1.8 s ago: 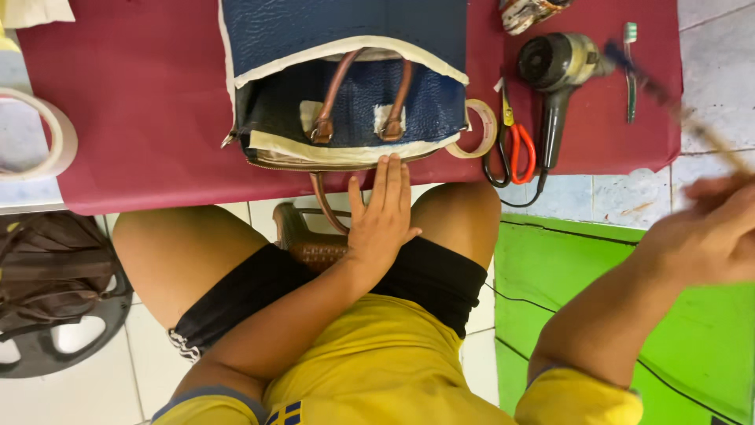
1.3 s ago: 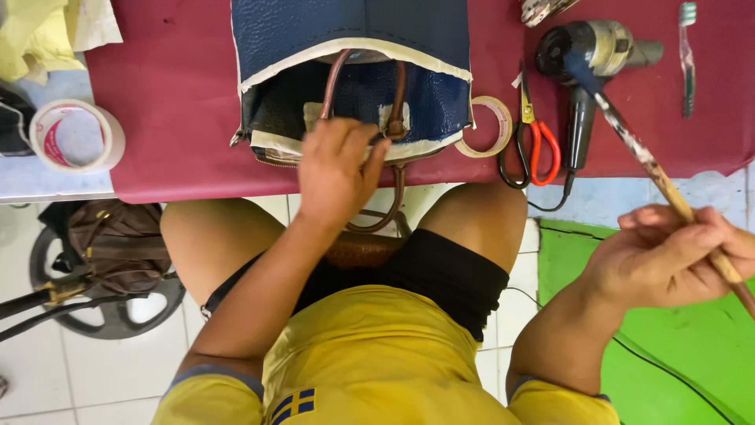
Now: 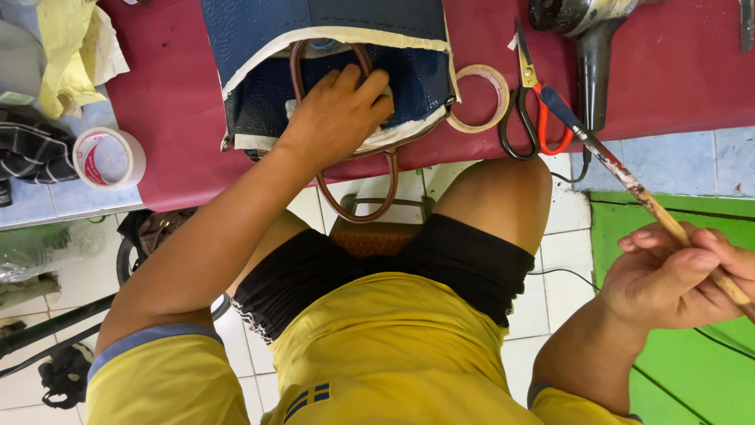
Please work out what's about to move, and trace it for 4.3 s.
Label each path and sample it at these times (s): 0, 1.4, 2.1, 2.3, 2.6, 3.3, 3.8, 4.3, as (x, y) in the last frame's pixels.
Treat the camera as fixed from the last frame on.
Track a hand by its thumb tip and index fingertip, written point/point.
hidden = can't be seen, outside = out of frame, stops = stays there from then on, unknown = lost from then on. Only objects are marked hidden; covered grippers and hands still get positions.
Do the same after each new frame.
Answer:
wooden paintbrush with blue tip: (651, 207) (726, 105) outside outside outside outside outside outside
blue leather handbag with brown handles: (334, 47) (338, 42) (334, 32) stops
left hand: (370, 111)/(377, 111) (353, 106)/(380, 103) (369, 105)/(380, 105) (365, 103)/(380, 106) (357, 104)/(377, 110) (370, 109)/(377, 110) (366, 108)/(374, 109) (361, 106)/(375, 111)
right hand: (712, 263)/(711, 253) outside/(753, 173) unknown

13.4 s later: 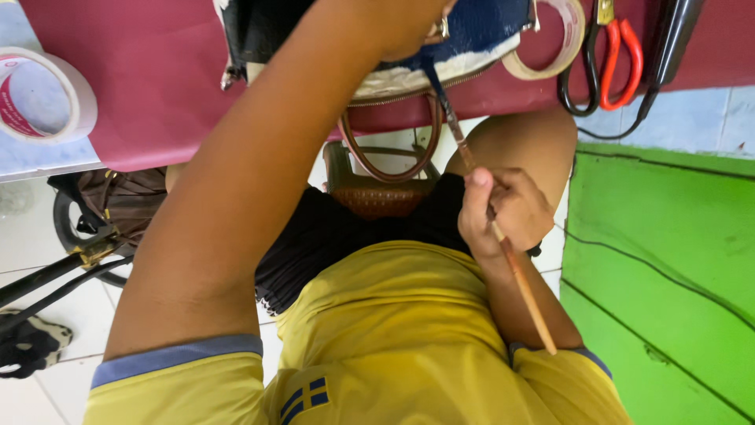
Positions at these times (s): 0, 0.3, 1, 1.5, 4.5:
wooden paintbrush with blue tip: (486, 203) (464, 211) (473, 210) (452, 208) (464, 209)
right hand: (482, 172)/(484, 193) (455, 172)/(463, 206) (462, 166)/(469, 192) (443, 167)/(453, 200) (461, 175)/(469, 215)

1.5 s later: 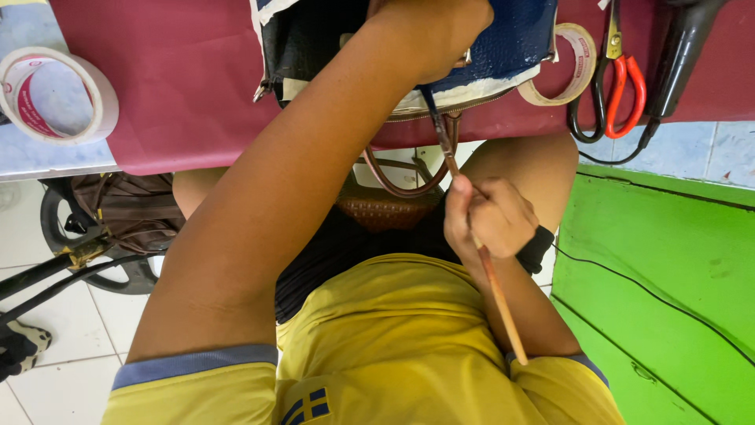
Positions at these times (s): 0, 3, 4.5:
left hand: (455, 67)/(463, 43) (448, 63)/(457, 47) (437, 62)/(451, 49)
right hand: (466, 184)/(472, 217) (482, 193)/(487, 232) (464, 179)/(462, 212)

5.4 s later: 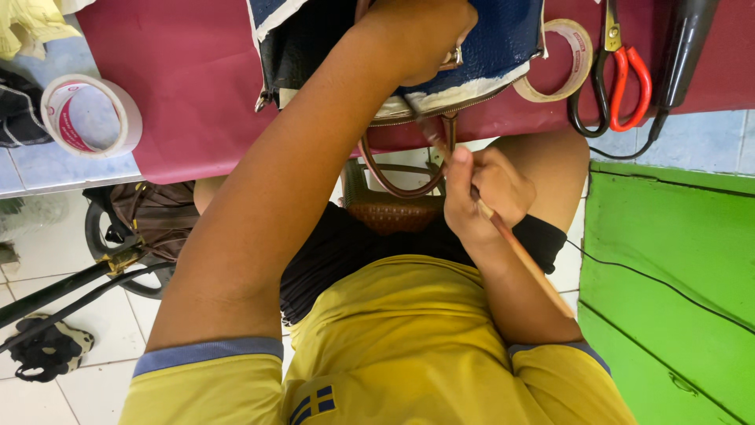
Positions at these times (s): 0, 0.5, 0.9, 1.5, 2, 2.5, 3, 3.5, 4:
wooden paintbrush with blue tip: (481, 205) (491, 212) (496, 222) (484, 225) (469, 225) (495, 220) (519, 218) (521, 224) (506, 226)
blue leather handbag with brown handles: (486, 24) (489, 19) outside outside outside outside outside stops
left hand: (450, 70)/(448, 51) (434, 66)/(450, 53) (455, 70)/(451, 52) (456, 72)/(454, 51) (454, 71)/(450, 54) (450, 72)/(447, 58) (431, 67)/(444, 60) (446, 70)/(445, 58) (430, 64)/(446, 59)
right hand: (468, 154)/(458, 184) (483, 159)/(487, 205) (491, 171)/(488, 212) (476, 175)/(482, 216) (461, 176)/(468, 214) (498, 174)/(493, 211) (527, 173)/(516, 207) (527, 179)/(524, 219) (505, 184)/(521, 232)

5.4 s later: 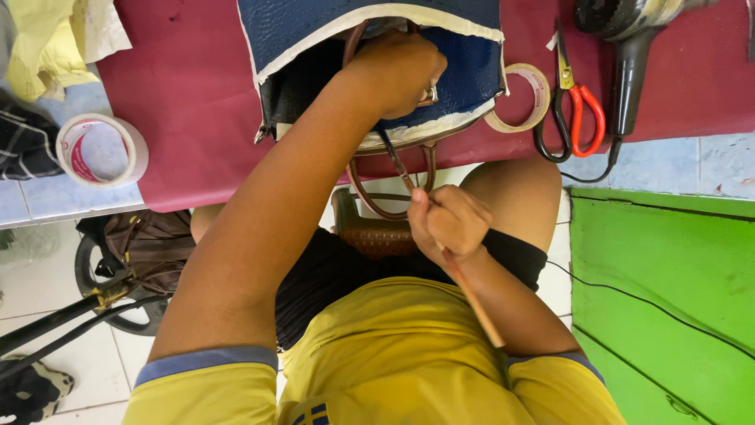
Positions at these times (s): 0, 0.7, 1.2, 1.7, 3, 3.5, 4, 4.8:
wooden paintbrush with blue tip: (438, 238) (462, 216) (466, 218) (452, 234) (726, 153) hidden hidden hidden
blue leather handbag with brown handles: (375, 33) (376, 34) (376, 29) (376, 31) (363, 9) stops
right hand: (426, 197)/(438, 220) (444, 168)/(455, 209) (442, 175)/(456, 217) (434, 190)/(444, 227) outside unknown

